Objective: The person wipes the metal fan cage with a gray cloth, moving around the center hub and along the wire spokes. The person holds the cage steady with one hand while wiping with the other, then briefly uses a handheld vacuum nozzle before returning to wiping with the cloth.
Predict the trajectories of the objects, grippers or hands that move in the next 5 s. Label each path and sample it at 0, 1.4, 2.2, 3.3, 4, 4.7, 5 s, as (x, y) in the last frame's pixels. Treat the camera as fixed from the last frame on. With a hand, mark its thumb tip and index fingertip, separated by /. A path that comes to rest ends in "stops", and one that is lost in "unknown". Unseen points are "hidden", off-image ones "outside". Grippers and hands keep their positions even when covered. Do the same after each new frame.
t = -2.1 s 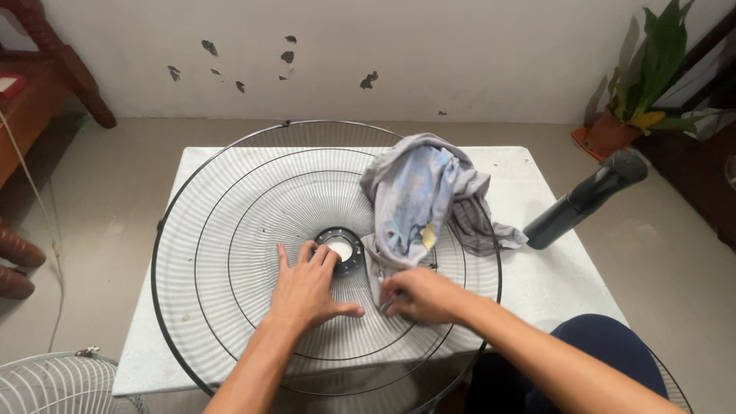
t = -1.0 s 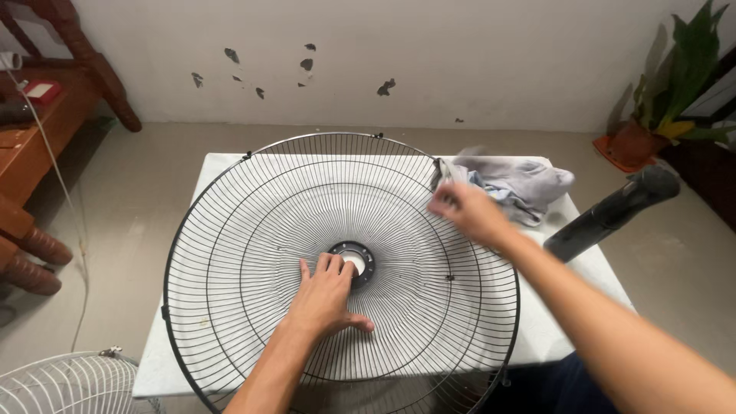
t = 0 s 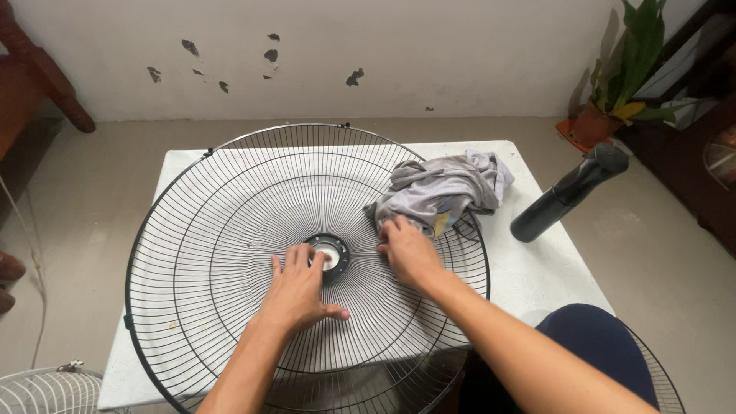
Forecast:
gray cloth: (443, 192) (439, 194) (311, 186) (315, 179) (301, 186) (290, 198) (288, 207)
black wire fan cage: (323, 256) (324, 257) (324, 256) (324, 258) (332, 256) (342, 265) (348, 265)
left hand: (348, 319)/(318, 251) (345, 306)/(295, 239) (344, 306)/(294, 238) (345, 307)/(322, 247) (365, 316)/(326, 259) (367, 330)/(337, 270) (381, 328)/(335, 266)
right hand: (377, 251)/(383, 240) (454, 181)/(471, 161) (397, 160)/(406, 147) (377, 253)/(374, 249) (408, 240)/(404, 235) (419, 274)/(387, 249) (405, 262)/(384, 244)

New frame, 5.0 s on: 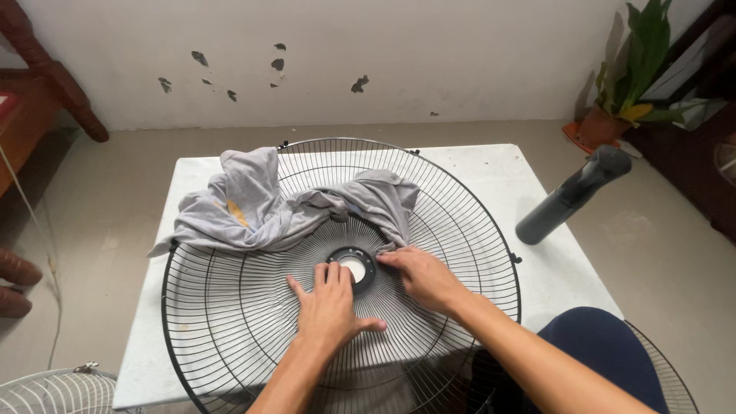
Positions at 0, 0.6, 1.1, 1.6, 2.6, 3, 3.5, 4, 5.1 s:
gray cloth: (290, 214) (280, 212) (267, 211) (263, 213) (266, 218) (273, 222) (269, 242) (284, 236) (314, 212)
black wire fan cage: (350, 270) (340, 262) (327, 260) (328, 260) (328, 259) (335, 254) (337, 265) (344, 275) (347, 275)
left hand: (384, 332)/(337, 271) (366, 291)/(325, 250) (336, 323)/(310, 244) (337, 319)/(300, 240) (342, 314)/(300, 242) (347, 316)/(304, 241) (362, 328)/(333, 263) (288, 296)/(294, 235) (344, 313)/(349, 258)
right hand: (406, 265)/(385, 249) (394, 257)/(394, 242) (381, 239)/(389, 225) (369, 249)/(374, 233) (350, 269)/(356, 254) (406, 243)/(405, 238) (400, 248)/(403, 240) (383, 257)/(392, 245) (393, 251)/(402, 236)

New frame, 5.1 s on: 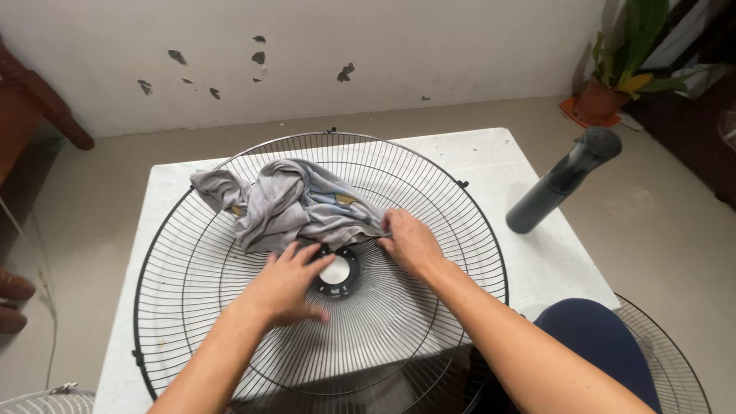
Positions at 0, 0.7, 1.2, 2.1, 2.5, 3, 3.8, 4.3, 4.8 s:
gray cloth: (293, 209) (317, 215) (295, 225) (293, 202) (293, 210) (299, 208) (295, 208) stops
left hand: (328, 314)/(333, 256) (344, 327)/(332, 274) (373, 342)/(337, 280) (346, 237)/(348, 201) (328, 340)/(311, 259) (329, 335)/(312, 254) (328, 316)/(295, 249) stops
right hand: (378, 245)/(387, 229) (394, 262)/(392, 243) (363, 260)/(364, 248) (397, 247)/(392, 223) (381, 255)/(385, 248) (395, 256)/(395, 250) (418, 247)/(416, 246) (376, 288)/(359, 267) (408, 280)/(393, 245)

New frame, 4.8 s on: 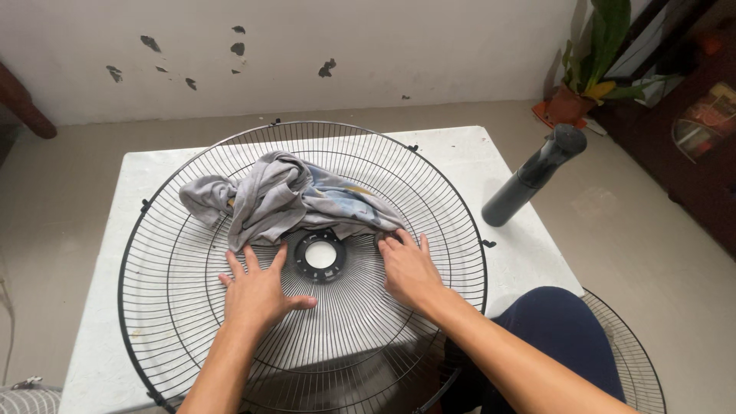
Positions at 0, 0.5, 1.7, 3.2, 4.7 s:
left hand: (318, 307)/(283, 240) (319, 308)/(283, 242) (317, 308)/(280, 243) (313, 272)/(271, 234) (316, 337)/(271, 252)
right hand: (397, 272)/(383, 237) (420, 265)/(389, 239) (419, 291)/(381, 263) (417, 293)/(372, 266) (339, 321)/(339, 321)

